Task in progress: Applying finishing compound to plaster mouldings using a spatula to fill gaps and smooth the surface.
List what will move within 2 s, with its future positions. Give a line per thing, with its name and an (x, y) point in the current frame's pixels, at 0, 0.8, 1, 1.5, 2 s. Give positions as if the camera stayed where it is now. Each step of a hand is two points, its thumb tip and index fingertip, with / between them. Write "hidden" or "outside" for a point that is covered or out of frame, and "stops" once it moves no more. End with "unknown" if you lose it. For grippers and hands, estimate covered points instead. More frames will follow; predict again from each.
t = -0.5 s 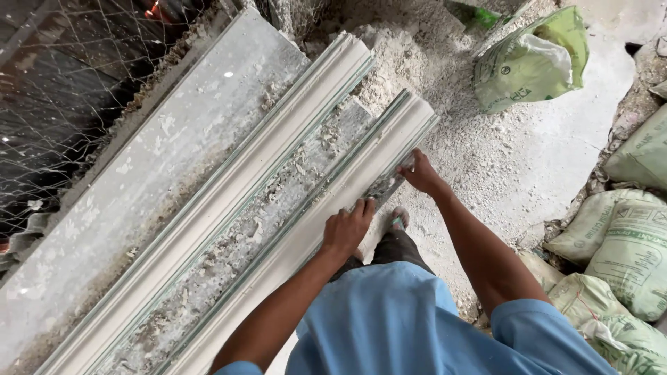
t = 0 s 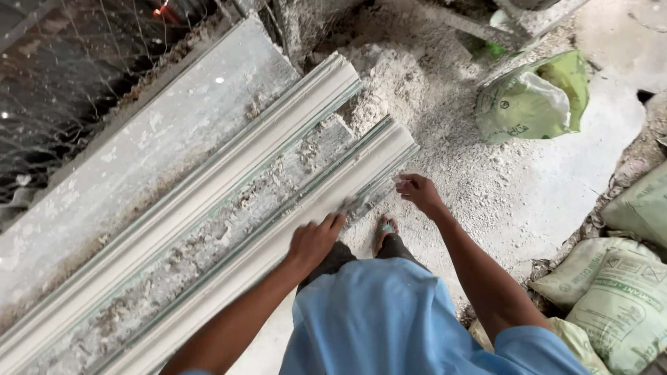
small metal spatula: (352, 204) (334, 210) (340, 198) (343, 198) (398, 154)
left hand: (329, 232)/(341, 213) (322, 230)/(319, 217) (330, 210)/(328, 202) (334, 218)/(331, 204) (383, 169)/(386, 156)
right hand: (405, 181)/(400, 176) (409, 158)/(394, 164) (411, 150)/(400, 157) (434, 137)/(417, 145) (436, 137)/(414, 148)

